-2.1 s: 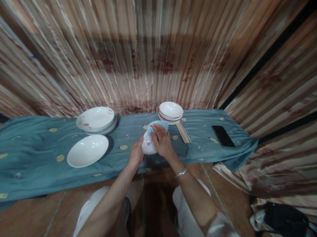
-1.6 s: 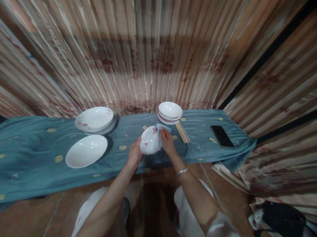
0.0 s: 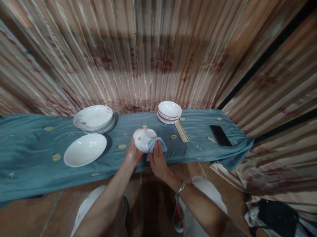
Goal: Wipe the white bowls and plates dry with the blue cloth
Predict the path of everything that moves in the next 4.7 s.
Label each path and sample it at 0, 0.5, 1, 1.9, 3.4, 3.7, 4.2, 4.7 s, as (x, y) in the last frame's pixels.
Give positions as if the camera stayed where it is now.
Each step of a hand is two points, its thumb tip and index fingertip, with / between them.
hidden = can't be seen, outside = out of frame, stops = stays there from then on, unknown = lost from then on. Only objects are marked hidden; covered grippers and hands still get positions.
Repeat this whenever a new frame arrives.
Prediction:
white bowl with red flowers and red rim: (145, 140) (146, 137) (147, 136) (147, 139) (148, 139) stops
blue cloth: (157, 144) (149, 144) (146, 136) (152, 129) (157, 134) (159, 134) (161, 140) (161, 132)
left hand: (134, 137)/(139, 133) (135, 137)/(142, 134) (137, 136)/(142, 132) (138, 134)/(143, 131) (138, 135)/(144, 131) (138, 135)/(143, 131) (141, 134)/(146, 131) (144, 135)/(149, 134)
right hand: (150, 153)/(154, 140) (148, 156)/(143, 144) (143, 142)/(142, 133) (155, 130)/(152, 125) (159, 137)/(152, 132) (162, 137)/(157, 138) (164, 140)/(155, 137) (155, 141)/(149, 131)

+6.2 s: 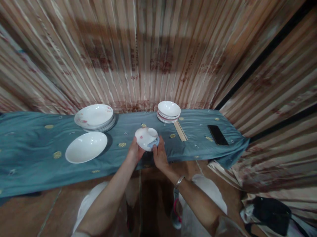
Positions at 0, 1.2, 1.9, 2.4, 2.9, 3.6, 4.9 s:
white bowl with red flowers and red rim: (146, 139) (150, 132) (150, 139) (151, 138) (152, 139) (150, 139) (150, 133)
blue cloth: (155, 143) (144, 141) (148, 126) (161, 128) (166, 138) (160, 146) (144, 134)
left hand: (136, 137)/(141, 133) (136, 132)/(145, 130) (144, 132)/(146, 135) (146, 132)/(147, 135) (145, 132)/(147, 134) (139, 133)/(144, 130) (133, 131)/(143, 132)
right hand: (155, 145)/(159, 136) (146, 148)/(139, 136) (148, 127)/(144, 124) (159, 126)/(156, 128) (165, 134)/(160, 132) (159, 149)/(165, 141) (141, 145)/(136, 135)

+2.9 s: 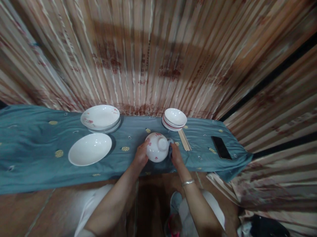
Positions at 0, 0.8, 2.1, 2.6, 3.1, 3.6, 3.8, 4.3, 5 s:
white bowl with red flowers and red rim: (157, 147) (155, 146) (155, 140) (153, 146) stops
blue cloth: (171, 146) (164, 154) (150, 141) (153, 135) (165, 140) (167, 151) (159, 142) stops
left hand: (151, 138)/(152, 140) (144, 139)/(150, 136) (139, 136)/(148, 138) (144, 137)/(149, 141) unknown
right hand: (170, 142)/(165, 139) (163, 157)/(169, 149) (146, 152)/(142, 141) (154, 135)/(150, 130) (165, 138)/(161, 135) (170, 153)/(168, 144) (162, 150)/(158, 139) (163, 151)/(157, 144) (163, 147)/(158, 141)

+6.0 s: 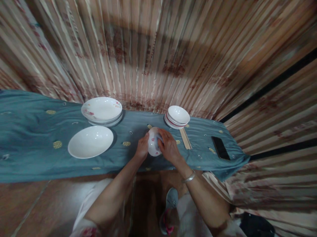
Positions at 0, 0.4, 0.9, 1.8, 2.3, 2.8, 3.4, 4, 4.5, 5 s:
white bowl with red flowers and red rim: (156, 142) (156, 142) (156, 142) (156, 142) (158, 138) (157, 144) (157, 145) (157, 143) (158, 140) (162, 137)
blue cloth: (159, 138) (163, 135) (167, 145) (158, 154) (147, 146) (150, 126) (159, 136) (167, 146) (159, 143) (159, 142)
left hand: (150, 133)/(152, 139) (150, 133)/(153, 140) (149, 132)/(151, 139) (147, 132)/(151, 135) (148, 134)/(149, 138) (149, 133)/(152, 138) (148, 134)/(152, 136) (148, 135)/(152, 134) (149, 136)/(155, 135) (158, 135)/(160, 139)
right hand: (159, 140)/(156, 131) (163, 132)/(159, 130) (169, 136)/(165, 136) (157, 157)/(165, 146) (148, 147)/(146, 136) (152, 128)/(150, 128) unknown

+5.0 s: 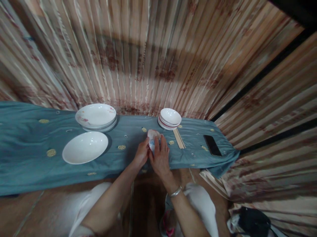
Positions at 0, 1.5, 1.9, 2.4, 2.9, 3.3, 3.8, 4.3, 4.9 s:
white bowl with red flowers and red rim: (155, 138) (172, 140) (178, 123) (174, 114) (172, 115) stops
blue cloth: (153, 144) (186, 150) (193, 133) (188, 115) (184, 117) (186, 117) (148, 141) (108, 157) (128, 157)
plain white bowl: (85, 147) (85, 147) (85, 147) (85, 147) (85, 147) (85, 147) (85, 147) (85, 148) (111, 144)
left hand: (151, 136)/(154, 141) (161, 143)/(160, 137) (166, 129)/(165, 123) (164, 117)/(165, 113) (163, 116)/(163, 111) (162, 117)/(157, 113) (125, 134)/(119, 127) (75, 157)/(67, 152) (104, 154)/(96, 145)
right hand: (151, 150)/(155, 136) (183, 147)/(181, 144) (189, 131)/(187, 129) (185, 116)/(183, 118) (182, 118)/(182, 119) (184, 117)/(185, 117) (145, 142)/(142, 141) (100, 151)/(102, 148) (122, 152)/(123, 149)

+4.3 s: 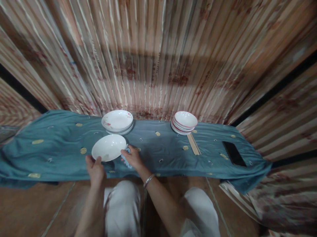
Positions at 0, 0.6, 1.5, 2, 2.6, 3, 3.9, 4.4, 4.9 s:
blue cloth: (126, 157) (144, 159) (178, 161) (160, 140) (156, 145) (160, 136) (169, 146) (161, 146) (158, 140)
plain white bowl: (109, 147) (129, 145) (163, 144) stops
left hand: (102, 155)/(95, 150) (123, 154)/(117, 145) unknown
right hand: (120, 151)/(121, 149) (139, 153)/(139, 151) (175, 151)/(175, 147) (163, 145)/(162, 134) (156, 150)/(151, 146) (160, 142)/(156, 137) (170, 153)/(169, 155) (162, 155)/(155, 152) (155, 145)/(150, 143)

